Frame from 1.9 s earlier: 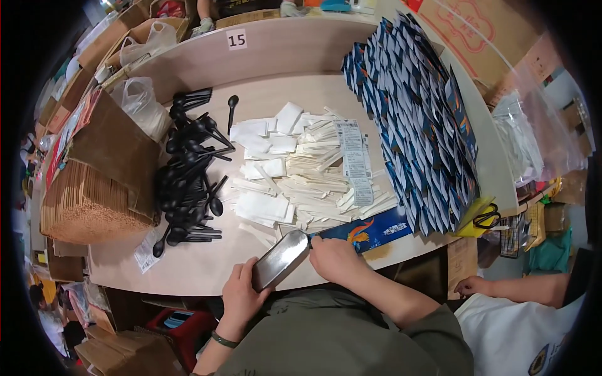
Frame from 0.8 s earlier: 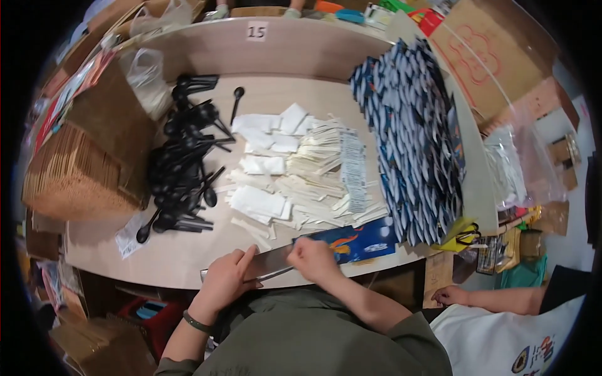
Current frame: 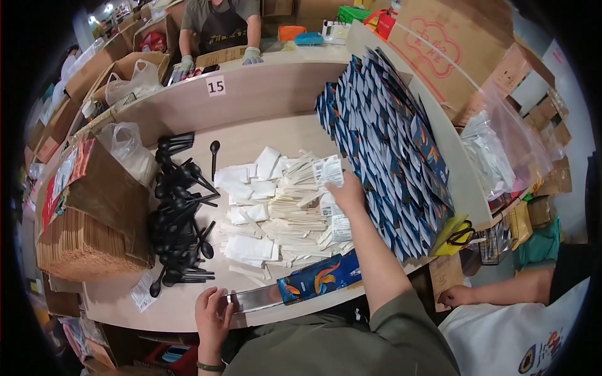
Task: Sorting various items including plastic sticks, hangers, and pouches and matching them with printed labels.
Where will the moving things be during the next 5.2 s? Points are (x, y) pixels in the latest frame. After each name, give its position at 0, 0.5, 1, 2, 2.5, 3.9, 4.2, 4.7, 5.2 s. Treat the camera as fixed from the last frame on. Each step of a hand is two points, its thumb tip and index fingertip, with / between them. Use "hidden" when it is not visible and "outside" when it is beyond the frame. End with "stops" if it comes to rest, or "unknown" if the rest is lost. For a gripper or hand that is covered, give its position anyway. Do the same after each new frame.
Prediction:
wide white product label sheet: (147, 290) (147, 290) (149, 286) (166, 298) (174, 296) (208, 284) (198, 283) (199, 281) (201, 279)
narrow white product label strip: (335, 197) (353, 240) (318, 264) (322, 258) (322, 263) (279, 279) (279, 280) (300, 257) (297, 254)
long barcode shipping label: (325, 174) (340, 231) (305, 255) (308, 262) (309, 265) (270, 284) (263, 267) (289, 241) (287, 240)
left hand: (228, 307)/(221, 293) (162, 304)/(153, 296) (152, 301)/(138, 287) (167, 308)/(154, 300) (175, 304)/(164, 295) (205, 295)/(194, 283) (188, 299)/(179, 284) (197, 274)/(191, 261) (195, 283)/(189, 267)
right hand: (326, 187)/(336, 180) (360, 235)/(358, 220) (326, 255)/(323, 242) (320, 262)/(317, 251) (318, 264)/(316, 256) (287, 280)/(280, 272) (276, 278)/(275, 266) (292, 255)/(285, 247) (293, 262)/(284, 249)

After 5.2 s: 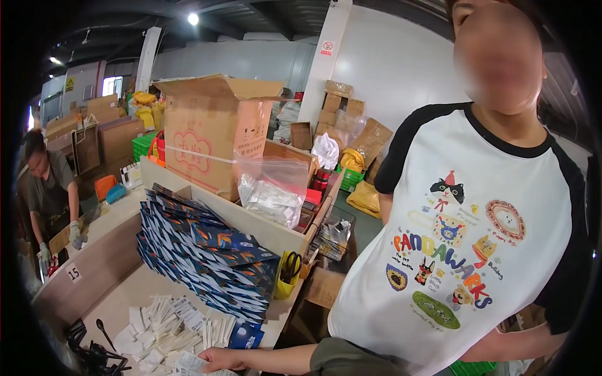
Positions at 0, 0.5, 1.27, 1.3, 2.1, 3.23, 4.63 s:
blue printed pouch: (245, 337) (245, 337) (245, 337) (245, 337) (245, 337) (245, 337) (228, 365)
narrow white product label strip: (199, 368) (202, 322) (195, 317) stops
long barcode shipping label: (187, 364) (188, 308) (183, 317) stops
right hand: (203, 374)/(192, 371) (196, 315)/(193, 310) (185, 345)/(180, 343) (185, 345)/(179, 343) outside outside outside

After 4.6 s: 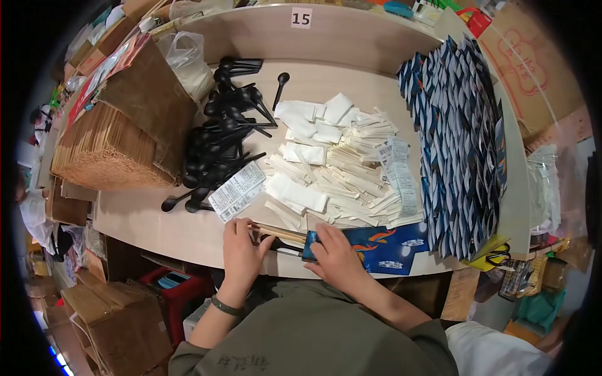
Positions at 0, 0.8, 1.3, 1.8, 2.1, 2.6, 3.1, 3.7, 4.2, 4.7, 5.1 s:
shiny metal scoop tray: (280, 244) (288, 218) (312, 230) (296, 254) (288, 248) stops
blue printed pouch: (365, 244) (512, 180) hidden hidden hidden hidden hidden hidden hidden hidden hidden
blue printed pouch: (386, 263) (386, 263) (390, 249) (383, 245) (312, 253) (398, 248) stops
narrow white product label strip: (400, 178) (400, 178) (400, 178) (400, 178) (400, 178) (400, 178) (400, 178) (391, 156) (282, 207) (301, 213) (295, 206)
long barcode shipping label: (388, 162) (388, 162) (388, 162) (388, 162) (388, 162) (388, 162) (388, 162) (384, 165) (300, 206) (321, 189) (348, 193)
left hand: (268, 240)/(255, 226) (280, 263)/(277, 247) (303, 263)/(294, 245) (287, 267)/(286, 237) (295, 254)/(292, 226) (239, 228)/(217, 209) (221, 222)/(205, 203) (220, 227)/(205, 209) (299, 216)/(300, 212) (304, 215)/(307, 202) (295, 207)/(299, 193)
right hand: (309, 266)/(315, 248) (428, 180)/(439, 173) (326, 255)/(343, 249) (332, 244)/(342, 244) (329, 242)/(334, 242) (353, 245)/(357, 249) (391, 210)/(395, 212) (399, 173)/(397, 172) (306, 244)/(302, 221) (328, 218)/(332, 213) (353, 213)/(355, 207)

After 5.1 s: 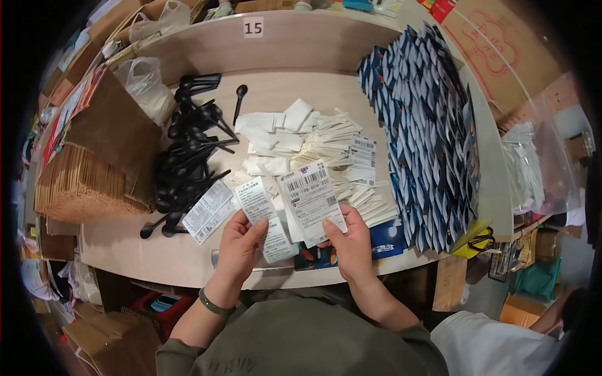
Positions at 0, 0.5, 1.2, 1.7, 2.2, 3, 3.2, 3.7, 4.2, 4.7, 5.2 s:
narrow white product label strip: (264, 220) (274, 227) (358, 223) (369, 221) (300, 201) (288, 184) (292, 180) (325, 233) (322, 247) (283, 258) (263, 236)
long barcode shipping label: (313, 202) (322, 239) (403, 207) (499, 243) (501, 209) (542, 226) stops
short barcode shipping label: (362, 161) (362, 161) (362, 161) (362, 161) (362, 161) (368, 138) (380, 162) (366, 201) (366, 201) (366, 201) (355, 202)
left hand: (264, 221)/(268, 207) (261, 217)/(286, 201) (339, 216)/(349, 204) (355, 206)/(365, 192) (296, 195)/(297, 185) (285, 186)/(287, 178) (290, 186)/(293, 172) (323, 238)/(325, 226) (312, 241)/(309, 236) (281, 245)/(276, 250) (264, 214)/(262, 221)
right hand: (324, 220)/(326, 213) (347, 244)/(339, 234) (368, 250)/(370, 236) (459, 245)/(461, 229) (506, 227)/(489, 213) (379, 142)/(379, 136) (398, 162)/(401, 156) (333, 235)/(332, 214) (327, 243)/(327, 236) (302, 258)/(304, 253) (360, 210)/(360, 210)

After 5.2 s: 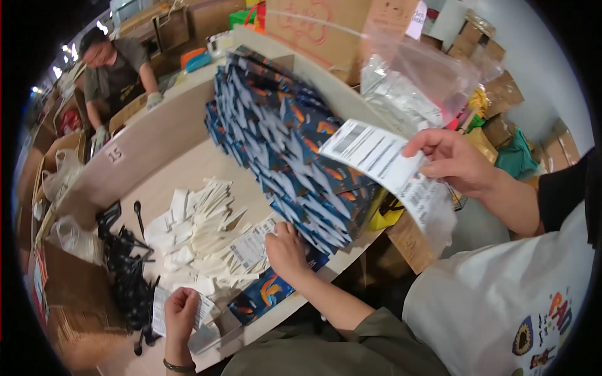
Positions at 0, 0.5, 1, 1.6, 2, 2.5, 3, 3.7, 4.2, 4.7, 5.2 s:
narrow white product label strip: (200, 310) (215, 292) (198, 281) (165, 276) (180, 294) (203, 286) (233, 264) (223, 275) (194, 278) (203, 279) (179, 291)
long barcode shipping label: (395, 174) (395, 174) (390, 166) (196, 283) (163, 265) stops
short barcode shipping label: (256, 243) (256, 237) (251, 244) (251, 244) (250, 241) (244, 229) (222, 296) (196, 283) (222, 264) (228, 261) (252, 247)
left hand: (194, 293)/(196, 299) (211, 281)/(210, 285) (190, 267)/(192, 266) (154, 260)/(157, 256) (175, 285)/(175, 278) (194, 284)/(190, 273) (214, 283)/(215, 273) (200, 281)/(197, 271) (194, 288)/(182, 268) (203, 290)/(186, 265) (179, 300)/(162, 280)
right hand: (270, 245)/(271, 245) (276, 234)/(278, 233) (356, 203)/(356, 198) (230, 302)/(227, 297) (262, 243)/(265, 239) (266, 220)/(269, 218) (238, 253)/(239, 246) (233, 262)/(226, 262) (246, 247)/(244, 248) (248, 248)/(249, 247) (270, 234)/(273, 236)

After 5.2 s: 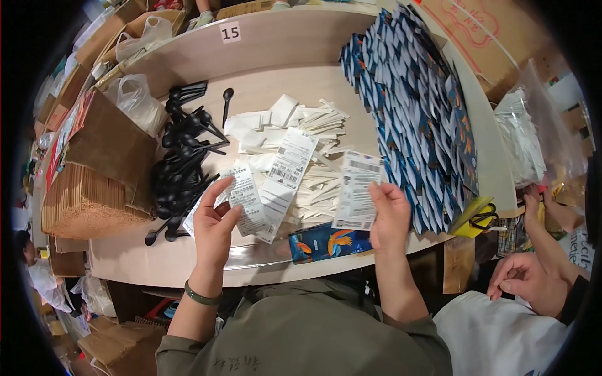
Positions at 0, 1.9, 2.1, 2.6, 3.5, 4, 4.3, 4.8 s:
narrow white product label strip: (245, 200) (318, 229) (320, 228) (322, 226) (319, 203) (328, 217) (320, 232) (328, 236)
long barcode shipping label: (283, 183) (283, 183) (283, 183) (282, 187) (288, 211) (315, 189) (297, 207) (294, 226)
short barcode shipping label: (358, 191) (339, 177) stops
left hand: (240, 210)/(231, 181) (299, 223)/(302, 227) (301, 223)/(303, 230) (283, 146)/(273, 131) (299, 181)/(306, 165) (283, 224)/(274, 200) (270, 239)/(274, 226) (285, 224)/(300, 207)
right hand: (374, 187)/(374, 190) (305, 228)/(305, 218) (305, 228)/(306, 218) (311, 207)/(314, 204) (311, 167)/(316, 160) (340, 144)/(345, 137) (320, 161)/(325, 148) (319, 160)/(317, 157)

